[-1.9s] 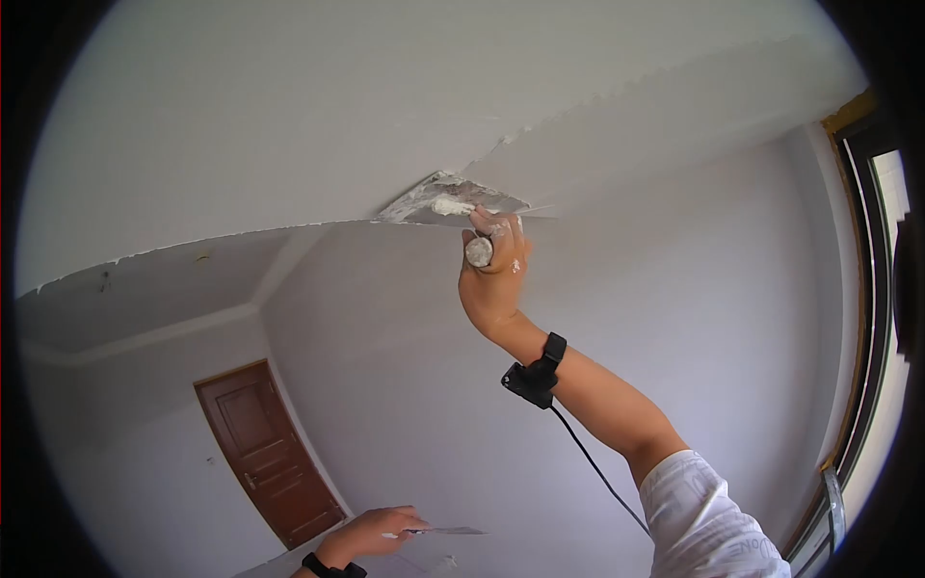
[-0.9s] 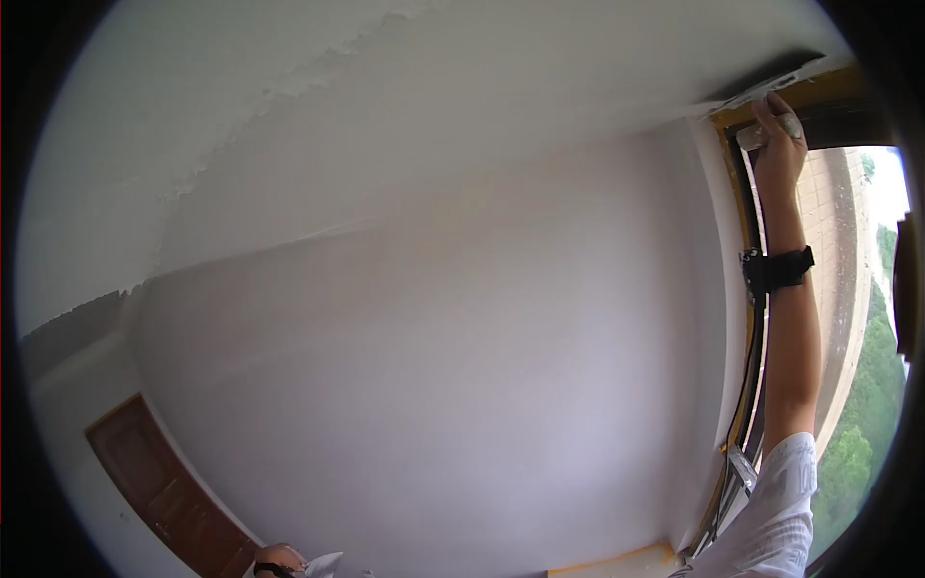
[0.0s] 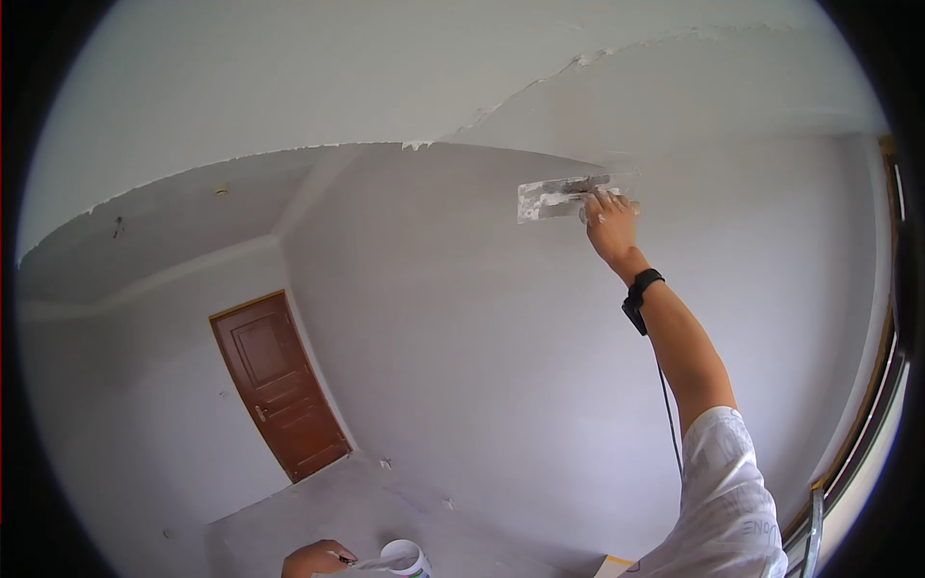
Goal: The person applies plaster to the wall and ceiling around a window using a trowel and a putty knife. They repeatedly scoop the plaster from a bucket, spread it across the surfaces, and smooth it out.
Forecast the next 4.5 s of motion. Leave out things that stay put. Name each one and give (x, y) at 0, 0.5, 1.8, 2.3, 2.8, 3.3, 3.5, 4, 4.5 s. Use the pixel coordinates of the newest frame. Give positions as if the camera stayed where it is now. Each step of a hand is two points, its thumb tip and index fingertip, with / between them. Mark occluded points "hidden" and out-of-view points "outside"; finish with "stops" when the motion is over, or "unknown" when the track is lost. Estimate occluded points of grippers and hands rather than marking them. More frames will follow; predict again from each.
rectangular plastering trowel: (571, 198) (407, 95) (556, 443) (685, 462) (660, 425) (696, 249) (688, 190) (688, 181) (688, 181)
black-handled putty knife: (369, 565) (439, 493) (605, 482) (641, 487) (591, 407) (638, 397) (599, 395) (445, 520) (427, 532)
left hand: (345, 566)/(354, 561) (412, 490)/(428, 488) (575, 486)/(591, 494) (612, 496)/(627, 506) (579, 444)/(589, 439) (612, 421)/(622, 406) (576, 423)/(582, 410) (444, 544)/(439, 536) (433, 552)/(431, 548)
right hand: (592, 208)/(587, 197) (573, 127)/(484, 78) (591, 428)/(584, 412) (705, 472)/(703, 454) (658, 467)/(657, 450) (683, 294)/(697, 271) (678, 220)/(684, 201) (674, 208)/(680, 195) (675, 210)/(678, 192)

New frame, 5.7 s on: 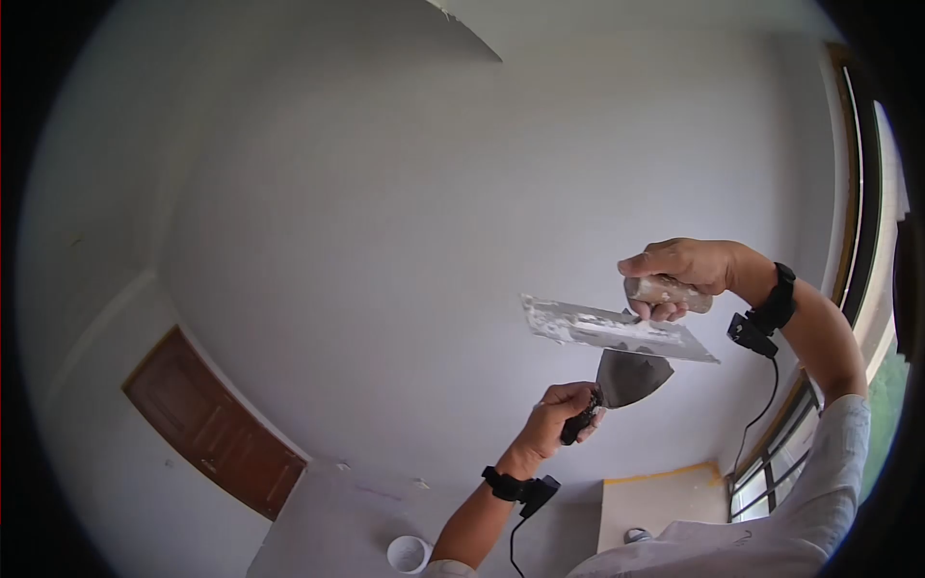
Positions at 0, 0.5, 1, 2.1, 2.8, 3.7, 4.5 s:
rectangular plastering trowel: (622, 325) (565, 164) (558, 147) (461, 56) (513, 47) (503, 50) (532, 89)
black-handled putty knife: (622, 383) (499, 398) (469, 445) (325, 367) (361, 383) (412, 315) (503, 242)
left hand: (587, 388)/(600, 402) (490, 427)/(508, 428) (462, 473)/(481, 474) (324, 400)/(341, 406) (358, 409)/(378, 406) (408, 338)/(424, 338) (491, 255)/(504, 262)
right hand: (624, 263)/(651, 317) (555, 206)/(550, 186) (527, 185)/(537, 138) (474, 121)/(481, 109) (511, 76)/(512, 61) (500, 83)/(500, 73) (538, 114)/(542, 98)

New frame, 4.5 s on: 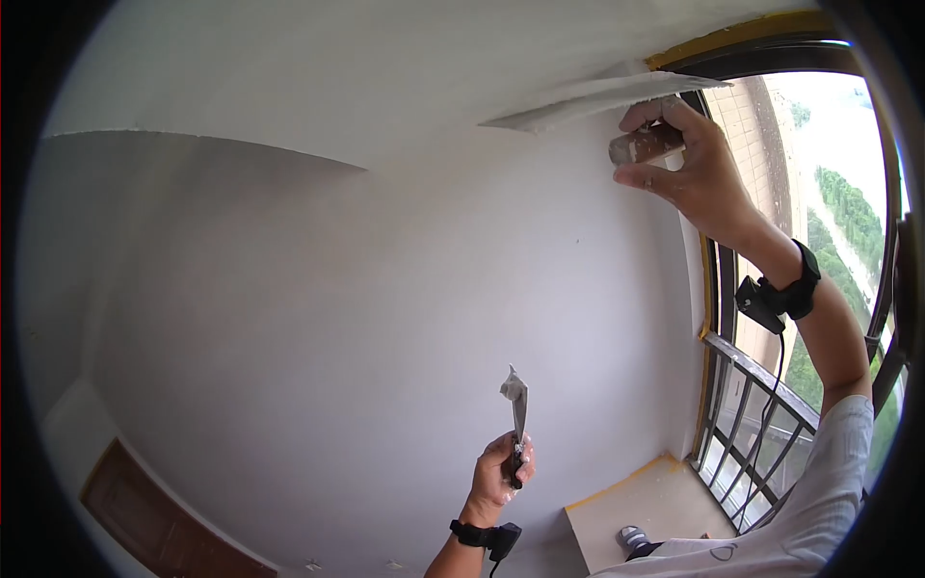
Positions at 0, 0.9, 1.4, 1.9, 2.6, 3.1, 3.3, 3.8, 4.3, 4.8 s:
rectangular plastering trowel: (607, 107) (555, 151) (569, 146) (562, 155) (598, 288) (643, 294) (645, 235) (618, 156) (621, 159) (625, 183)
black-handled putty knife: (517, 412) (502, 436) (501, 445) (523, 345) (613, 348) (587, 288) stops
left hand: (502, 439)/(525, 446) (510, 455)/(521, 459) (508, 464)/(518, 462) (519, 359)/(527, 364) (598, 339)/(603, 352) (574, 293)/(583, 299) stops
right hand: (624, 169)/(632, 129) (548, 175)/(553, 163) (561, 168)/(565, 156) (563, 179)/(568, 165) (622, 267)/(613, 294) (646, 303)/(651, 301) (653, 249)/(659, 235) (618, 145)/(625, 138) (623, 147)/(628, 145) (624, 171)/(631, 170)

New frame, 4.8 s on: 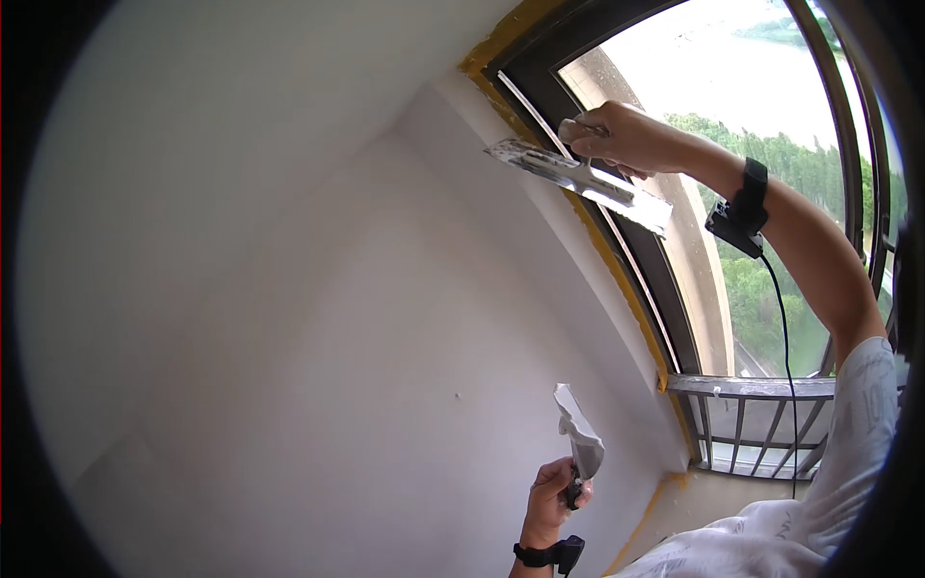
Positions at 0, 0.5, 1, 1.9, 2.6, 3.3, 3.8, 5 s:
rectangular plastering trowel: (581, 179) (666, 314) (596, 418) (434, 154) (424, 155) (609, 216) (774, 324) outside
black-handled putty knife: (581, 444) (590, 450) (595, 450) (561, 425) (573, 427) (581, 407) (678, 271) (578, 408)
left hand: (561, 464)/(584, 468) (567, 472)/(590, 477) (566, 464)/(585, 466) (539, 446)/(559, 453) (550, 445)/(568, 453) (556, 427)/(568, 441) (664, 333)/(675, 312) (572, 443)/(575, 437)
right hand: (574, 149)/(580, 147) (670, 294)/(672, 291) (633, 380)/(606, 372) (442, 147)/(420, 151) (416, 153)/(407, 162) (608, 207)/(627, 171) (740, 402)/(760, 366) outside

